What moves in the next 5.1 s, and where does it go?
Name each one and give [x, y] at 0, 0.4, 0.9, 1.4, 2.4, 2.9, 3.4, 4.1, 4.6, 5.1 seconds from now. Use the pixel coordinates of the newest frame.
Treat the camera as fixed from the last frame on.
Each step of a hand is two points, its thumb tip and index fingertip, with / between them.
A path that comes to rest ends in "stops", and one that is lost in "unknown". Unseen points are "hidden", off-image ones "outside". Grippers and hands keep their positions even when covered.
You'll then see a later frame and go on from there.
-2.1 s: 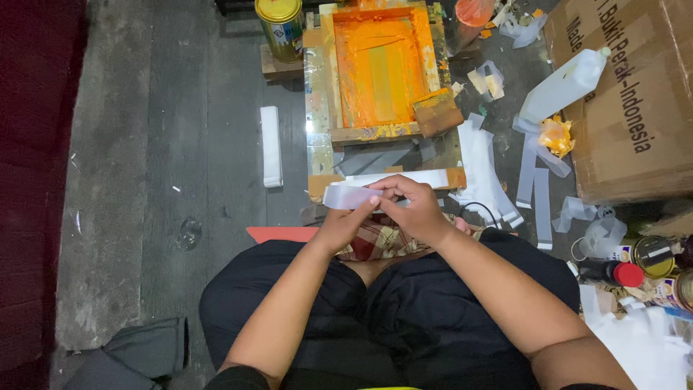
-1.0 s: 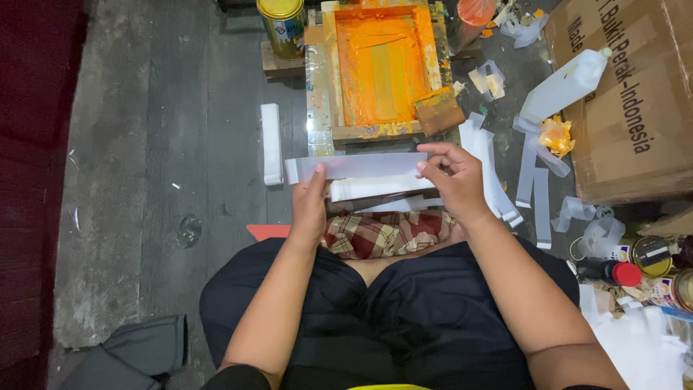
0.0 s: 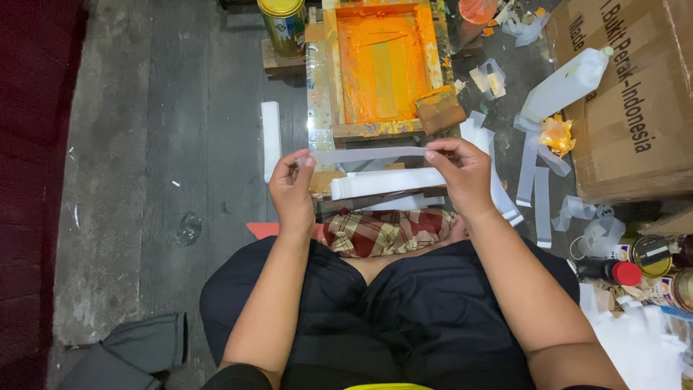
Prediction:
translucent plastic strip: [366, 154] [370, 158] [374, 152] [385, 150] [432, 191] [419, 187] [395, 186] [366, 180] [350, 171] [351, 159]
left hand: [310, 160]/[304, 152] [311, 161]/[312, 165] [312, 173]/[310, 152] [323, 169]/[316, 156] [364, 198]/[375, 192] [338, 179]/[359, 187] [315, 166]/[331, 188] [288, 160]/[300, 185] [269, 162]/[283, 183] [301, 162]/[283, 149]
right hand: [426, 154]/[430, 145] [435, 156]/[433, 150] [428, 154]/[439, 148] [432, 157]/[424, 152] [380, 193]/[375, 178] [386, 187]/[381, 173] [388, 185]/[385, 174] [396, 178]/[393, 167] [410, 168]/[408, 156] [416, 162]/[414, 151]

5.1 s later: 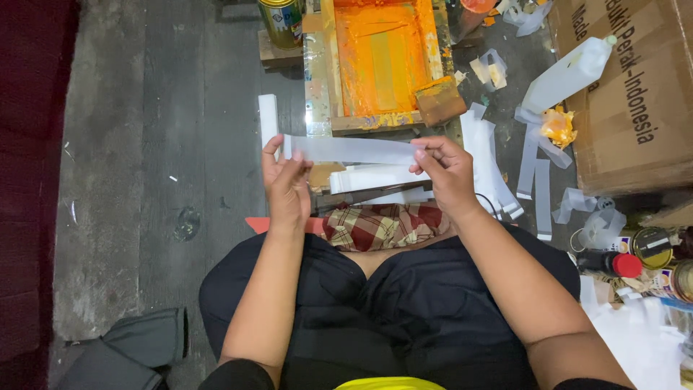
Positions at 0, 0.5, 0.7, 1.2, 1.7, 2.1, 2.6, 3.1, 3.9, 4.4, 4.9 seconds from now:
translucent plastic strip: [351, 151] [329, 166] [319, 178] [309, 192] [333, 186] [342, 183] [363, 174] [387, 156] [406, 145] [422, 153] [422, 171]
left hand: [300, 154]/[281, 141] [347, 172]/[354, 143] [364, 180]/[369, 150] [365, 197]/[369, 183] [372, 174]/[368, 168] [364, 174]/[355, 179] [355, 176]/[341, 189] [349, 164]/[354, 163] [350, 171]/[346, 161] [378, 202]/[378, 182] [392, 231]/[399, 211]
right hand: [417, 153]/[414, 142] [396, 169]/[390, 157] [385, 180]/[379, 168] [375, 192]/[364, 175] [392, 181]/[380, 163] [408, 173]/[399, 154] [429, 161]/[421, 141] [455, 143]/[451, 123] [468, 133]/[473, 110] [475, 126]/[485, 106] [461, 131]/[472, 112]

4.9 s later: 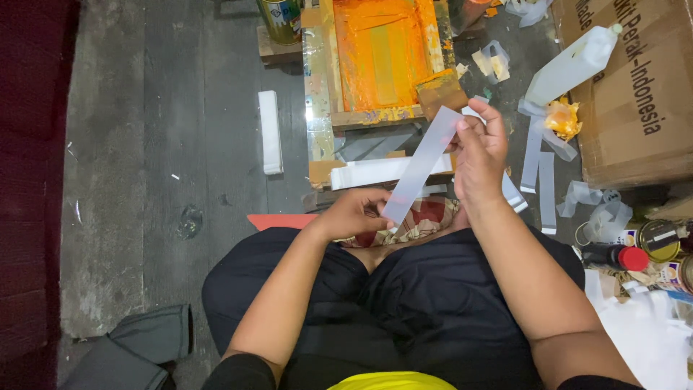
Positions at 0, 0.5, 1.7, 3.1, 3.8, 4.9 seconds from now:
translucent plastic strip: [422, 166] [411, 167] [394, 160] [381, 168] [382, 87] [384, 85]
wooden screen-printing frame with orange ink: [382, 53] [382, 53] [382, 53] [386, 26] [390, 5] [393, 13]
small wooden squeegee: [441, 93] [441, 93] [441, 93] [452, 52] [464, 18] [458, 26]
left hand: [393, 227]/[400, 206] [399, 232]/[406, 213] [394, 219]/[397, 205] [374, 214]/[382, 200] [383, 121]/[381, 102] [397, 139]/[392, 111]
right hand: [462, 124]/[473, 105] [429, 139]/[445, 108] [403, 162]/[413, 121] [419, 90]/[431, 65] [432, 48]/[466, 4] [433, 60]/[457, 17]

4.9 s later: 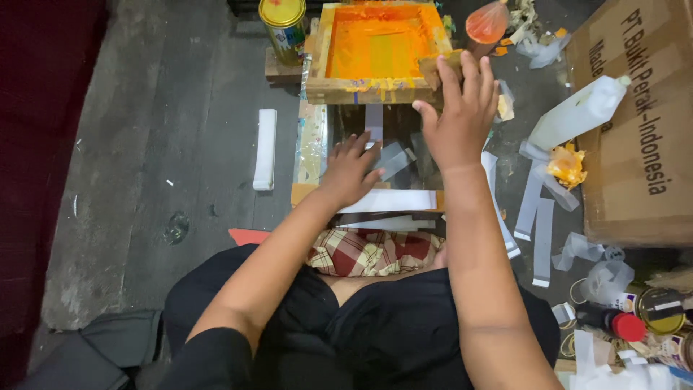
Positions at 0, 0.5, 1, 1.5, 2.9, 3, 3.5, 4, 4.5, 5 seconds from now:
wooden screen-printing frame with orange ink: [381, 50] [377, 81] stops
small wooden squeegee: [442, 69] [420, 128] [416, 137] [415, 152] [362, 76] [361, 77] [357, 131] [359, 128] [361, 50] [352, 77]
left hand: [381, 171]/[380, 143] [337, 190]/[309, 155] [344, 199]/[315, 160] [343, 202]/[315, 161] [339, 202]/[318, 159] stops
right hand: [417, 99]/[440, 61] [405, 156]/[412, 109] [401, 159]/[411, 114] [403, 161]/[405, 129] [374, 96]/[368, 68] [376, 98]/[367, 71] [373, 132]/[371, 131] [373, 131]/[372, 132] [378, 62]/[372, 59] [369, 97]/[361, 68]

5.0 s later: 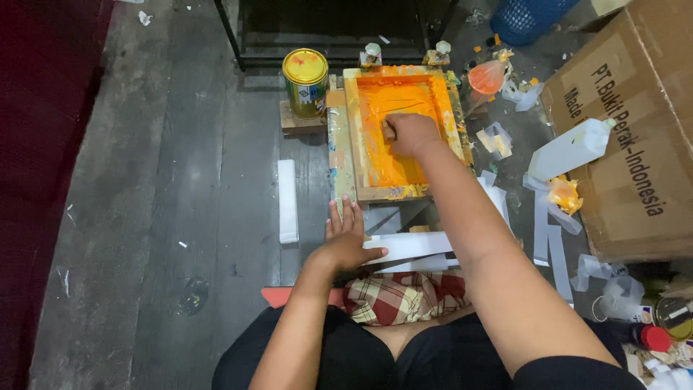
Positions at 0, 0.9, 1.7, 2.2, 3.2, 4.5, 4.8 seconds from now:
small wooden squeegee: [390, 130] [418, 158] [400, 128] [406, 176] [398, 161] [397, 170] [392, 130]
right hand: [400, 146]/[388, 120] [422, 154]/[428, 167] [405, 136]/[402, 126] [419, 180]/[411, 181] [410, 169]/[402, 169] [405, 176]/[406, 172] [402, 141]/[399, 137]

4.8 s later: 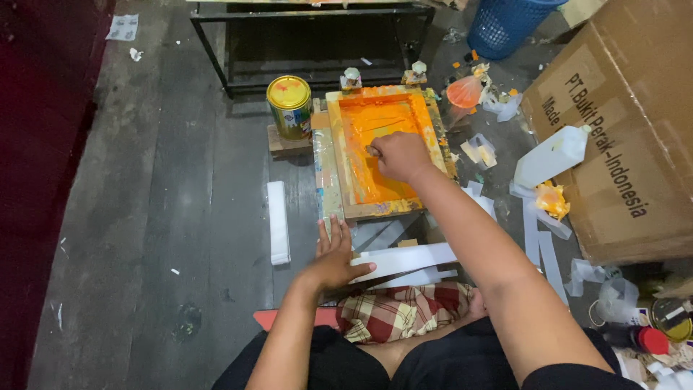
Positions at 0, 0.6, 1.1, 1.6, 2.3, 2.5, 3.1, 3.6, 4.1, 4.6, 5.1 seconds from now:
small wooden squeegee: [374, 149] [387, 194] [377, 159] [386, 191] [377, 150] [380, 159] [380, 148] [381, 168] [387, 156] [378, 164] [390, 175]
right hand: [383, 159]/[381, 155] [398, 196]/[397, 200] [387, 161]/[380, 158] [395, 194]/[393, 196] [385, 159]/[371, 145] [389, 169]/[375, 152] [389, 157]/[381, 151] [395, 180]/[380, 174] [397, 164]/[391, 160] [389, 175]/[374, 154] [402, 179]/[397, 180]

